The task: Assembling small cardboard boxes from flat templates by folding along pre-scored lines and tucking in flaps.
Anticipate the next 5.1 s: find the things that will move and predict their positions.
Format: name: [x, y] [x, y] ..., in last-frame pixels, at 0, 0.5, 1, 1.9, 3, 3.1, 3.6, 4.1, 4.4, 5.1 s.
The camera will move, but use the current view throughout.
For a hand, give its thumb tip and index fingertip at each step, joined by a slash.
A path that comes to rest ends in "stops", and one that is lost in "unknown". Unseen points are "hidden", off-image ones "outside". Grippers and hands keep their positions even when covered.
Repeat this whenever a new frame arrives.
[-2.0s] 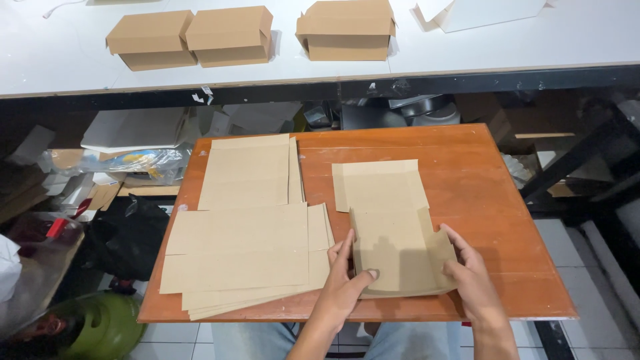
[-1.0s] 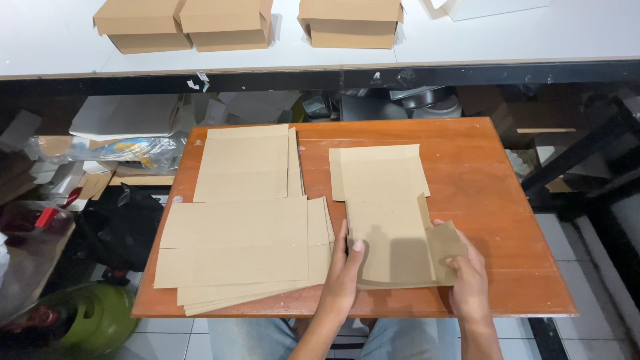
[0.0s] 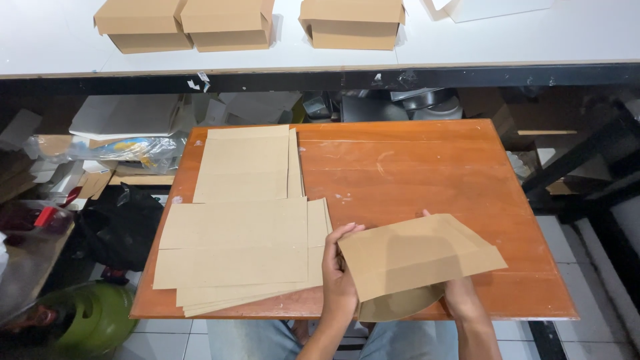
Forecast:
brown cardboard box template: [412, 262] [417, 271] [407, 245] [390, 244] [382, 231] [380, 231] [383, 233] [377, 230] [368, 229] [378, 225]
left hand: [359, 249]/[354, 227] [329, 256]/[364, 223] [375, 289]/[363, 227] [367, 273]/[362, 223] [340, 253]/[329, 221] [338, 257]/[329, 232] [357, 270]/[328, 235] [342, 261]/[324, 243] [341, 259]/[312, 237] [324, 242]/[327, 230]
right hand: [453, 249]/[438, 241] [460, 225]/[443, 227] [481, 229]/[456, 240] [449, 252]/[445, 224] [439, 264]/[441, 228] [438, 260]/[440, 231] [440, 254]/[437, 239] [426, 267]/[434, 247] [418, 270]/[443, 247] [423, 236]/[425, 218]

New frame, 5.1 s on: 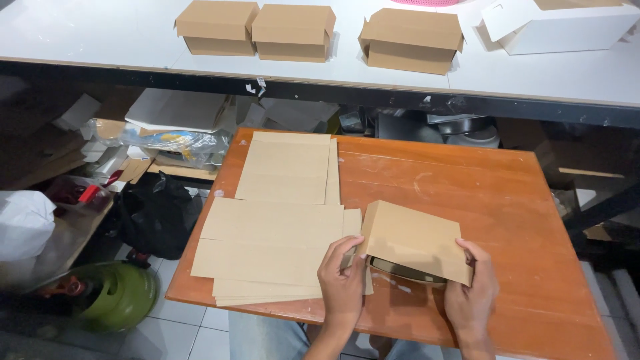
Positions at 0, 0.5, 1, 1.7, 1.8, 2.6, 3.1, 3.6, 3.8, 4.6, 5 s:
brown cardboard box template: [414, 242] [411, 244] [414, 244] [420, 235] [421, 238] [429, 246] [426, 245] [430, 243] [431, 241] [429, 240] [423, 239]
left hand: [360, 252]/[364, 240] [358, 249]/[361, 250] [367, 265]/[372, 243] [381, 256]/[370, 233] [382, 256]/[372, 233] [387, 260]/[376, 236] [409, 302]/[380, 229] [389, 268]/[384, 237] [392, 268]/[386, 239] [394, 263]/[393, 221] [388, 265]/[393, 242]
right hand: [458, 260]/[462, 242] [457, 268]/[457, 247] [460, 264]/[461, 244] [469, 267]/[481, 246] [474, 266]/[482, 254] [484, 260]/[486, 267] [480, 254]/[484, 247] [480, 274]/[485, 254] [490, 267]/[488, 253] [485, 269]/[480, 255] [476, 268]/[472, 249]

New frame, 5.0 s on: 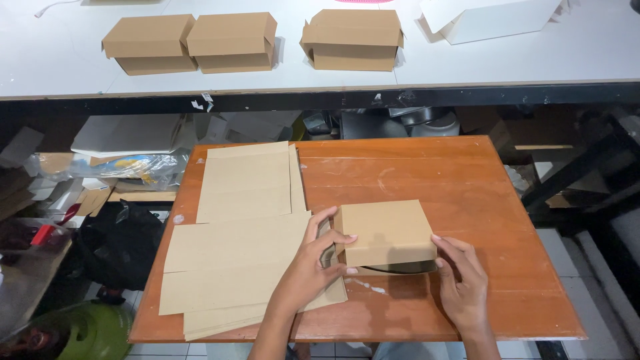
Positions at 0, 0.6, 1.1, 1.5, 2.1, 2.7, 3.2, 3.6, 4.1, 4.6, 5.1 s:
left hand: [355, 268]/[357, 245] [359, 267]/[356, 217] [351, 252]/[347, 215] [364, 256]/[347, 210] [357, 253]/[349, 211] [355, 255]/[350, 214] [352, 254]/[349, 213] [350, 254]/[350, 223] [346, 251]/[338, 263] [343, 249]/[338, 260] [337, 250]/[334, 260]
right hand: [441, 257]/[436, 238] [444, 259]/[441, 244] [439, 257]/[433, 242] [433, 260]/[432, 244] [429, 281]/[430, 261] [422, 279]/[434, 266] [427, 279]/[435, 265] [425, 277]/[432, 267] [424, 271]/[433, 262] stops

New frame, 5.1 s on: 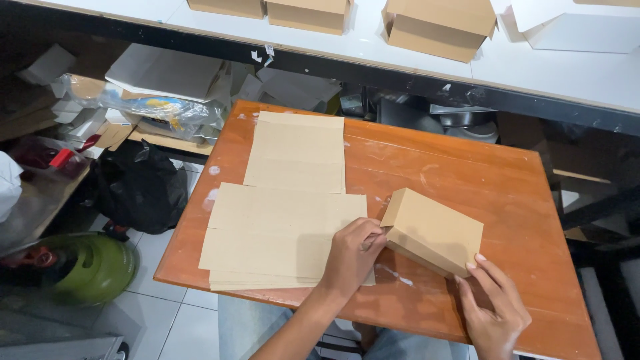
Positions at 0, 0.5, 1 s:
left hand: [377, 235]/[374, 244] [396, 242]/[374, 233] [393, 230]/[393, 235]
right hand: [462, 273]/[473, 264] [462, 273]/[471, 262] [454, 280]/[471, 246]

